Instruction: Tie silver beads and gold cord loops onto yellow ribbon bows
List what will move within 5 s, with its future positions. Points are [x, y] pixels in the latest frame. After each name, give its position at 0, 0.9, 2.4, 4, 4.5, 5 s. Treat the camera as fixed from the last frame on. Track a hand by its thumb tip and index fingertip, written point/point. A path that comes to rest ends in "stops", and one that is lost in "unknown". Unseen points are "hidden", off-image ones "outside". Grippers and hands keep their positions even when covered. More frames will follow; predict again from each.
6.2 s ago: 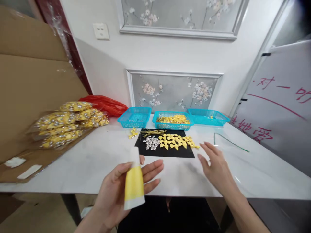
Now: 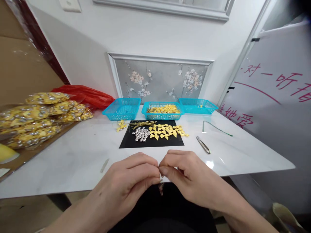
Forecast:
yellow thread strand: [160, 173] [156, 174] [153, 179] [152, 173] [148, 147] hidden
left hand: [152, 173]/[159, 186] [140, 158]/[151, 162] [152, 178]/[148, 190] [126, 174]/[116, 184] unknown
right hand: [163, 165]/[170, 181] [161, 173]/[164, 187] [161, 173]/[160, 186] [169, 171]/[168, 182] [270, 159]/[268, 161] [263, 148]/[256, 143]

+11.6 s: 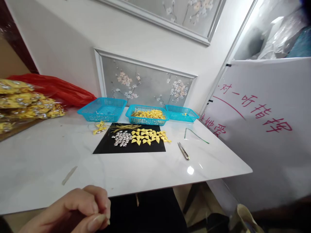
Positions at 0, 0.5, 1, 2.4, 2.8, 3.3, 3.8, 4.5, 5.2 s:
yellow thread strand: hidden hidden [117, 212] [118, 208] [118, 208] [115, 211] [113, 219] [112, 213] [107, 204]

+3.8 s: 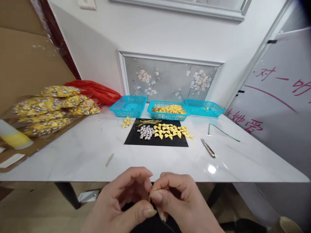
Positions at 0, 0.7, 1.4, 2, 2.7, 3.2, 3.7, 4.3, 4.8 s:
yellow thread strand: [151, 194] [151, 189] [145, 182] [158, 191] [177, 149] [187, 153] [191, 164] [146, 186] [150, 183]
left hand: [158, 198]/[152, 185] [146, 187]/[152, 195] [151, 170]/[145, 184] [141, 169]/[136, 184] [111, 164]/[107, 178] [116, 164]/[115, 177] [128, 168]/[128, 185] [148, 177]/[145, 195] [150, 185]/[150, 188]
right hand: [147, 193]/[152, 205] [149, 193]/[153, 206] [157, 175]/[145, 185] [180, 144]/[175, 147] [244, 126]/[243, 126] unknown

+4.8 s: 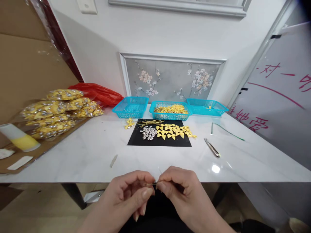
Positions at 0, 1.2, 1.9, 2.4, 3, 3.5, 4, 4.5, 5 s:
yellow thread strand: [155, 184] [153, 185] [154, 187] [151, 190] [148, 184] [151, 184] [146, 182] [149, 190] [149, 193]
left hand: [154, 185]/[155, 188] [151, 180]/[145, 199] [151, 185]/[145, 206] [150, 173]/[141, 196] [149, 175]/[135, 198] [153, 184]/[151, 198] [139, 174]/[133, 189] [146, 186]/[143, 206] [145, 193]/[147, 198]
right hand: [159, 182]/[156, 196] [163, 183]/[158, 197] [162, 189]/[155, 204] [156, 193]/[147, 190] [156, 182]/[152, 193] [160, 182]/[152, 190] [158, 183]/[148, 190] [153, 189]/[148, 200] [159, 191]/[147, 201]

